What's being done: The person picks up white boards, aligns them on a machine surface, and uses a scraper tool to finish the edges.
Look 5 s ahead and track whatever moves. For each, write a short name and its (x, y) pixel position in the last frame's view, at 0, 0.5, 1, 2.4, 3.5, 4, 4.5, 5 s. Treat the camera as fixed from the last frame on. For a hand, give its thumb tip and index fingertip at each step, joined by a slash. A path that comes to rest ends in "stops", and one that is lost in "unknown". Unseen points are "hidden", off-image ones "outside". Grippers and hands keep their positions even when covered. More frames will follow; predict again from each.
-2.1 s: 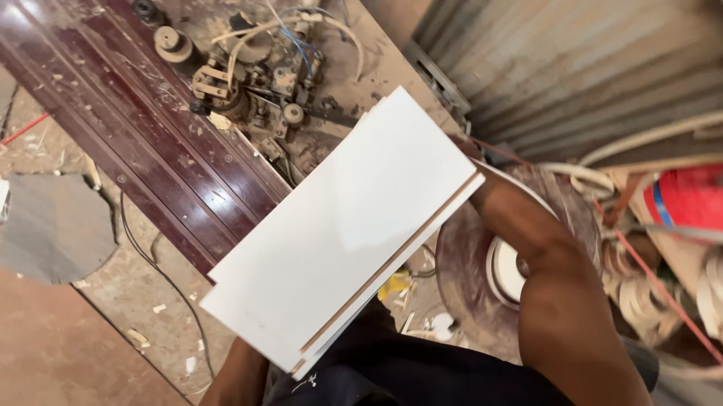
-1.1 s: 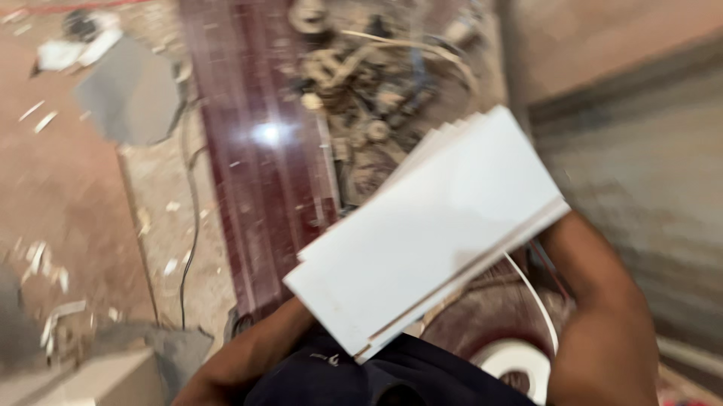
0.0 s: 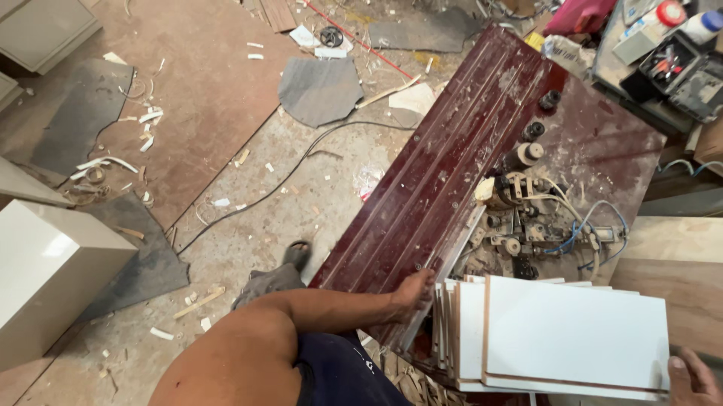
stack of white boards: (559, 336) (619, 354) outside outside stops
pair of small white boards: hidden hidden hidden outside (411, 292) (432, 320) (438, 319) (438, 319)
left hand: (430, 277)/(429, 286) (383, 273)/(387, 280) (327, 268)/(334, 273) outside (420, 232)/(415, 239) (451, 282)/(461, 275) (358, 189)/(356, 188) (340, 152)/(334, 150)
right hand: (668, 347)/(685, 348) (649, 348)/(671, 338) outside outside (429, 352)/(435, 330) (401, 352)/(395, 347) (392, 272)/(384, 272) (391, 157)/(389, 160)

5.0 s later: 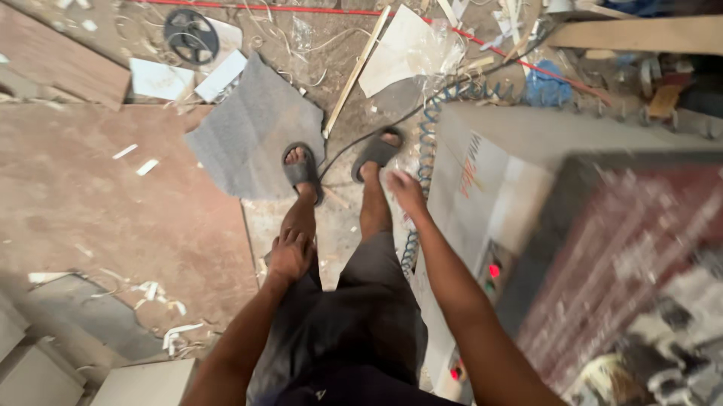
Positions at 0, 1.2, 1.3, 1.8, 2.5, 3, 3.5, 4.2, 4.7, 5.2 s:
cream and grey laminate scraper piece: (401, 51) (346, 80) (351, 106) (339, 192) (262, 143) (358, 15) (364, 115) (380, 231) (406, 261) (365, 250)
triangular cream laminate offcut: hidden hidden hidden hidden hidden (98, 66) (283, 36) stops
left hand: (314, 241)/(305, 234) (315, 205)/(301, 196) (315, 192)/(295, 176) (337, 167)/(287, 146) (211, 148)/(109, 122) (146, 98)/(62, 82) (344, 154)/(349, 138) (372, 230)/(403, 230) (449, 251)/(427, 221) (396, 241)/(374, 219)
right hand: (389, 175)/(389, 174) (371, 78)/(375, 71) (383, 89)/(383, 78) (379, 152)/(351, 139) (263, 106)/(303, 64) (349, 29)/(354, 1) (406, 73)/(429, 49) (411, 220)/(409, 213) (423, 269)/(388, 252) (334, 287)/(342, 259)

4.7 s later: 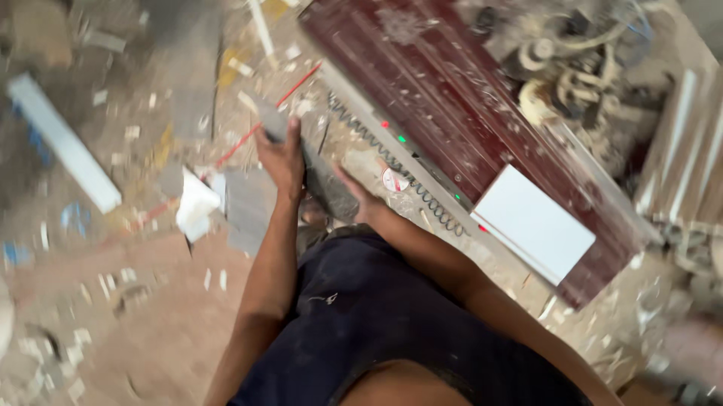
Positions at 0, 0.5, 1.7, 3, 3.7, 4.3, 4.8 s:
cream and grey laminate scraper piece: (311, 169) (282, 191) (267, 185) (427, 185) (521, 122) (535, 98) (523, 110)
left hand: (297, 122)/(282, 132) (293, 167)/(280, 180) (268, 185)/(249, 184) (399, 183)/(400, 182) (483, 167)/(480, 165) (457, 172)/(456, 171) (458, 168)/(456, 168)
right hand: (334, 166)/(307, 184) (289, 229)/(293, 223) (277, 147)/(277, 153) (465, 165)/(456, 155) (527, 131)/(522, 129) (541, 105)/(534, 110) (533, 117)/(527, 115)

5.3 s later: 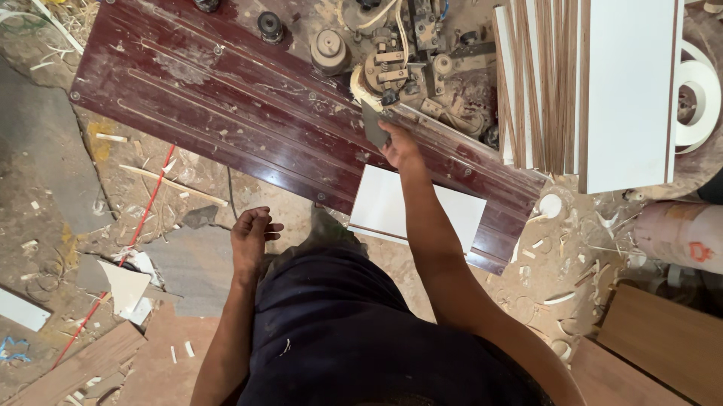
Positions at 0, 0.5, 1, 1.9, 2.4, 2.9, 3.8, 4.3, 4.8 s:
cream and grey laminate scraper piece: (374, 124) (372, 124) (370, 118) (389, 116) (358, 108) (361, 101) (389, 139) (422, 131) (397, 93)
left hand: (263, 213)/(268, 210) (260, 213)/(266, 211) (268, 211)/(274, 208) (266, 207)/(273, 206) (260, 215)/(266, 213) (258, 216)/(264, 216) (293, 299)/(298, 293) (321, 274)/(324, 269) (325, 292)/(328, 287)
right hand: (379, 121)/(379, 120) (380, 121)/(384, 120) (376, 112)/(381, 110) (394, 116)/(384, 114) (367, 106)/(365, 107) (373, 95)/(368, 94) (399, 127)/(389, 122) (430, 119)/(439, 103) (412, 74)/(406, 69)

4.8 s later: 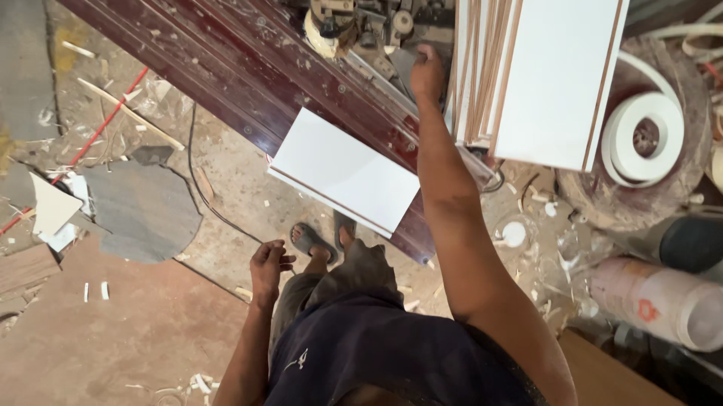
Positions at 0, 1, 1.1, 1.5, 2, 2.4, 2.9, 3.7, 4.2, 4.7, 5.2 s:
pair of small white boards: (343, 173) (375, 176) (375, 179) (385, 180) (384, 179) (385, 175) (373, 168) (355, 167) (326, 157) (311, 160) (315, 161)
cream and grey laminate scraper piece: (403, 65) hidden hidden hidden hidden hidden hidden (378, 90) stops
left hand: (279, 245)/(284, 242) (315, 155)/(302, 137) (319, 153)/(298, 133) (320, 157)/(299, 135) (321, 160)/(302, 139) (319, 159)/(301, 135) (311, 154)/(291, 133) (315, 142)/(291, 123) (303, 138)/(287, 119) (243, 193)/(238, 188) (202, 156)/(188, 150)
right hand: (424, 54)/(420, 49) (416, 221)/(433, 210) (419, 219)/(435, 208) (420, 223)/(434, 212) (418, 223)/(429, 212) (419, 220)/(429, 209) (411, 217)/(421, 206) (389, 219)/(406, 210) (351, 221)/(370, 189) (345, 219)/(355, 180) (351, 219)/(362, 180)

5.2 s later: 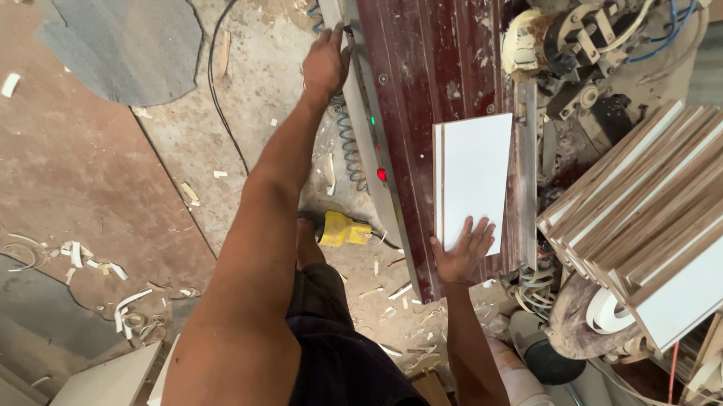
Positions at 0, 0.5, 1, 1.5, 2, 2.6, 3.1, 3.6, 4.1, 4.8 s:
pair of small white boards: (471, 184) (463, 184) (466, 180) (489, 175) (502, 166) (504, 162) (513, 146) (520, 136) (510, 115) (514, 85)
left hand: (349, 49)/(339, 26) (339, 33)/(335, 37) (419, 124)/(425, 103) (473, 140)/(481, 111) (479, 130)/(496, 102) (492, 114)/(499, 95) (500, 103)/(507, 84) (508, 90)/(517, 70) (501, 69)/(510, 48) (507, 29)/(518, 5)
right hand: (431, 237)/(471, 215) (428, 239)/(468, 219) (428, 233)/(466, 216) (437, 225)/(477, 210) (447, 220)/(483, 200) (446, 217)/(487, 187) (459, 205)/(498, 177) (462, 193)/(502, 166) (453, 177)/(495, 149) (451, 149)/(493, 123)

